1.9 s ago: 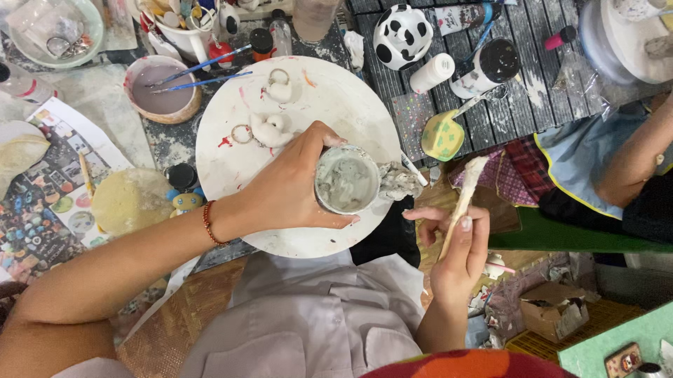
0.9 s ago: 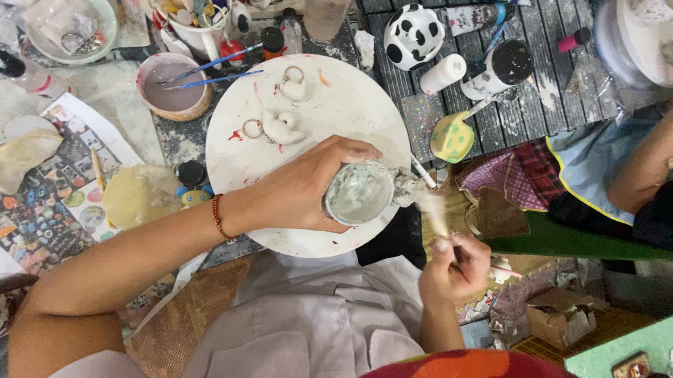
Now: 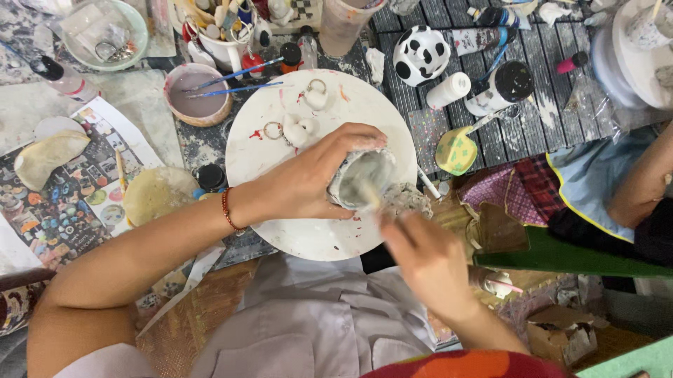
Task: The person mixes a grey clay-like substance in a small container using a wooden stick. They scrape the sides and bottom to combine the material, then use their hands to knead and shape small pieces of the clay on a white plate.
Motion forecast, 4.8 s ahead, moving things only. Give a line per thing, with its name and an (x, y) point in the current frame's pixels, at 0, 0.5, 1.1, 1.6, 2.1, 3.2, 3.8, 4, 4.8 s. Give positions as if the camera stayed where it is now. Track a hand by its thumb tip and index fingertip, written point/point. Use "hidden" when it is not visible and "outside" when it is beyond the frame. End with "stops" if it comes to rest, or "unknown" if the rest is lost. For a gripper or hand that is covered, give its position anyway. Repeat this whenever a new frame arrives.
small round container of grey clay: (363, 178) (364, 185) (354, 178) (355, 166) stops
wooden sculpting stick: (374, 200) (444, 199) (448, 199) (444, 183) (464, 177) (451, 185) (448, 194) (448, 195) (466, 211)
left hand: (362, 221)/(380, 145) (353, 233)/(391, 150) (347, 219)/(364, 145) (378, 265)/(429, 202) (409, 222)/(468, 199) (396, 196)/(455, 177) (394, 199)/(450, 188) (391, 205)/(454, 190) (385, 199)/(427, 211)
right hand: (393, 231)/(387, 220) (468, 205)/(473, 203) (469, 215)/(463, 209) (449, 214)/(464, 210) (456, 203)/(473, 220) (445, 202)/(449, 214) (446, 201)/(445, 212) (447, 204)/(445, 206) (464, 220)/(470, 222)

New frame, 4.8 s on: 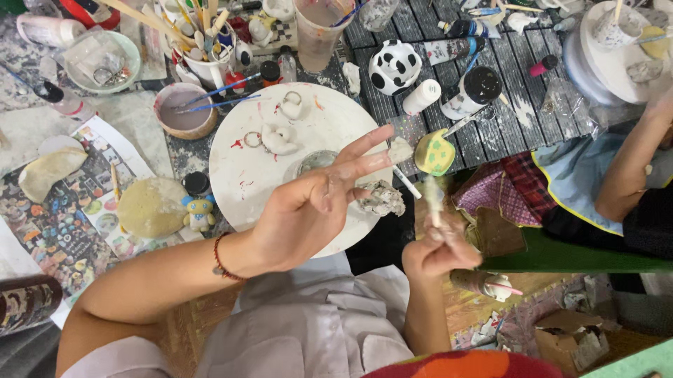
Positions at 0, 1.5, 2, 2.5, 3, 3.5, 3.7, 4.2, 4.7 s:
wooden sculpting stick: (434, 210) (431, 194) (425, 173) (412, 172) (404, 173) (414, 194) (392, 175) (405, 182) (409, 184)
left hand: (332, 192)/(368, 200) (334, 186)/(389, 163) (346, 196)/(391, 172) (343, 202)/(401, 174) (331, 187)/(376, 175) (317, 160)/(315, 184) (332, 187)/(364, 203) (331, 195)/(384, 185) (326, 198)/(384, 176)
right hand: (433, 218)/(439, 220) (426, 211)/(438, 211) (414, 185)/(432, 181) (406, 186)/(420, 188) (402, 189)/(414, 190) (415, 207)/(421, 194) (406, 190)/(410, 174) (423, 191)/(418, 180) (424, 195)/(418, 187)

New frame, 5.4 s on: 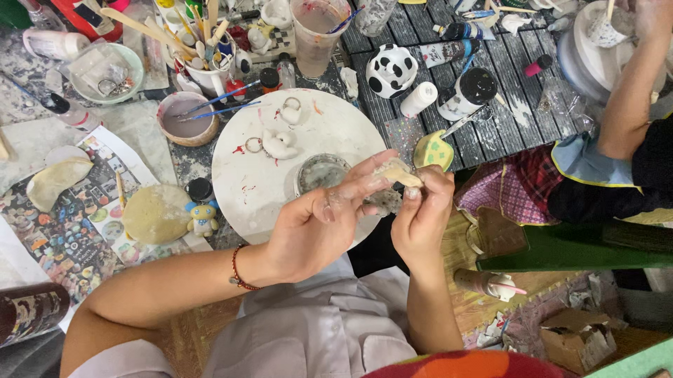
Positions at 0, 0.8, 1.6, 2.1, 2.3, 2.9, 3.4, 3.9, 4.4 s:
wooden sculpting stick: (405, 178) (407, 177) (409, 179) (411, 180) (424, 175) (462, 193) (438, 198) (460, 203) (440, 186)
left hand: (330, 206)/(386, 186) (333, 197)/(386, 173) (335, 195)/(385, 170) (334, 196)/(380, 170) (327, 202)/(380, 181) (368, 225)/(372, 175) (360, 226)/(372, 178) (359, 221)/(372, 193) (358, 221)/(374, 191)
right hand: (412, 186)/(420, 175) (416, 186)/(419, 173) (420, 190)/(423, 176) (421, 189)/(425, 176) (432, 191)/(434, 181) (464, 213)/(470, 205) (456, 210)/(459, 201) (444, 201)/(448, 196) (432, 186)/(431, 182)

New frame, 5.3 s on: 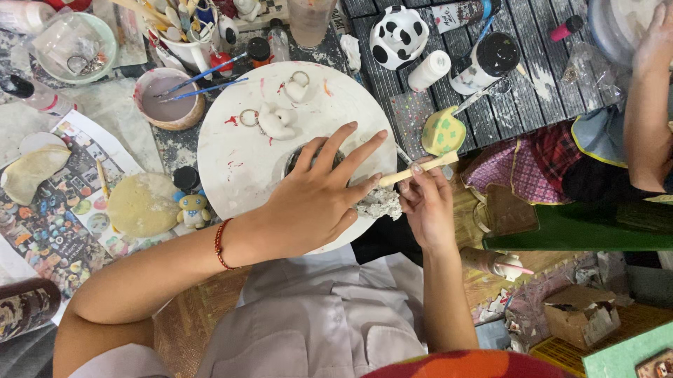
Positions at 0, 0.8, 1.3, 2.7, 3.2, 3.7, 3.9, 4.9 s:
small round container of grey clay: (307, 163) (307, 163) (307, 163) (307, 163) (307, 163) (307, 163) (307, 163) (265, 189)
wooden sculpting stick: (419, 169) (415, 166) (416, 166) (425, 202) (421, 205) (418, 207) (422, 223) (428, 218)
white round turntable plate: (297, 158) (297, 158) (297, 158) (289, 166) (293, 165) (297, 164) (295, 167) (280, 173)
lump of grey clay: (381, 203) (381, 203) (381, 203) (351, 233) (326, 245) (255, 249) (243, 247) (297, 270)
left hand: (355, 213)/(375, 180) (351, 215)/(372, 185) (348, 222)/(373, 185) (329, 242)/(337, 212) (300, 259)/(308, 228) (252, 251)/(253, 212) (229, 254)/(246, 209) (296, 219)/(211, 139)
right hand: (418, 168)/(415, 169) (414, 168)/(410, 166) (413, 168)/(408, 170) (421, 201)/(419, 200) (418, 203)/(415, 201) (412, 207)/(409, 206) (406, 221)/(411, 217) (412, 213)/(422, 206)

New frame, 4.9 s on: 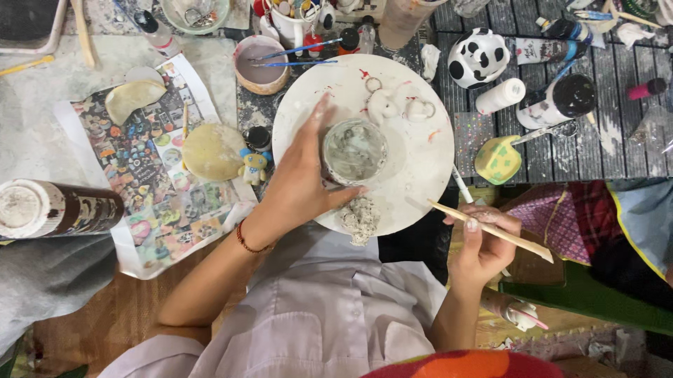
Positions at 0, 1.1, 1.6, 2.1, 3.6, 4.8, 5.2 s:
small round container of grey clay: (354, 151) (378, 179) (376, 183) (373, 183) (357, 166) (355, 161) (361, 179)
wooden sculpting stick: (487, 228) (464, 173) (451, 172) (458, 155) (457, 188) (486, 218) (477, 185)
left hand: (361, 192)/(320, 95) (373, 210)/(383, 142) (370, 226)/(390, 132) (359, 226)/(373, 139) (340, 120)/(378, 137) (369, 195)/(321, 106) (369, 217)/(347, 125)
right hand: (472, 219)/(483, 216) (436, 165)/(450, 161) (409, 168)/(421, 158) (408, 164)/(415, 154) (425, 183)/(433, 169) (500, 229)/(489, 213) (493, 186)/(471, 179)

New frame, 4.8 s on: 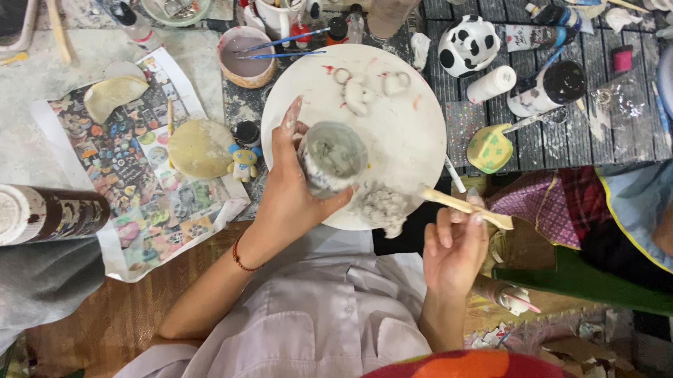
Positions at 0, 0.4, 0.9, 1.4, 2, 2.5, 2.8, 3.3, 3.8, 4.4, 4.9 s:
small round container of grey clay: (332, 156) (339, 175) (335, 175) (335, 164) (335, 164) (335, 164) (335, 164) (335, 164) (335, 164) (331, 174) (352, 186)
wooden sculpting stick: (466, 207) (457, 174) (435, 177) (433, 182) (417, 194) (424, 196) (428, 197) (436, 203) (464, 209) (458, 200) (414, 217)
lump of grey clay: (383, 208) (383, 208) (383, 208) (383, 208) (391, 205) (394, 210) (396, 207) (398, 200) (395, 201) (395, 201) hidden
left hand: (350, 190)/(293, 102) (350, 212)/(322, 121) (354, 206)/(315, 124) (356, 210)/(307, 181) (396, 231)/(395, 221) (413, 230)/(410, 208) (411, 217)/(412, 201) (411, 215)/(413, 196) (417, 243)/(408, 210) (348, 209)/(298, 128) (368, 218)/(319, 169)
right hand: (480, 216)/(469, 201) (472, 174)/(451, 168) (450, 176)/(434, 174) (446, 181)/(431, 179) (433, 192)/(417, 188) (438, 197)/(420, 192) (442, 199)/(427, 194) (453, 206)/(437, 197) (482, 211)/(459, 218) (450, 199)/(455, 198) (396, 210)/(397, 205)

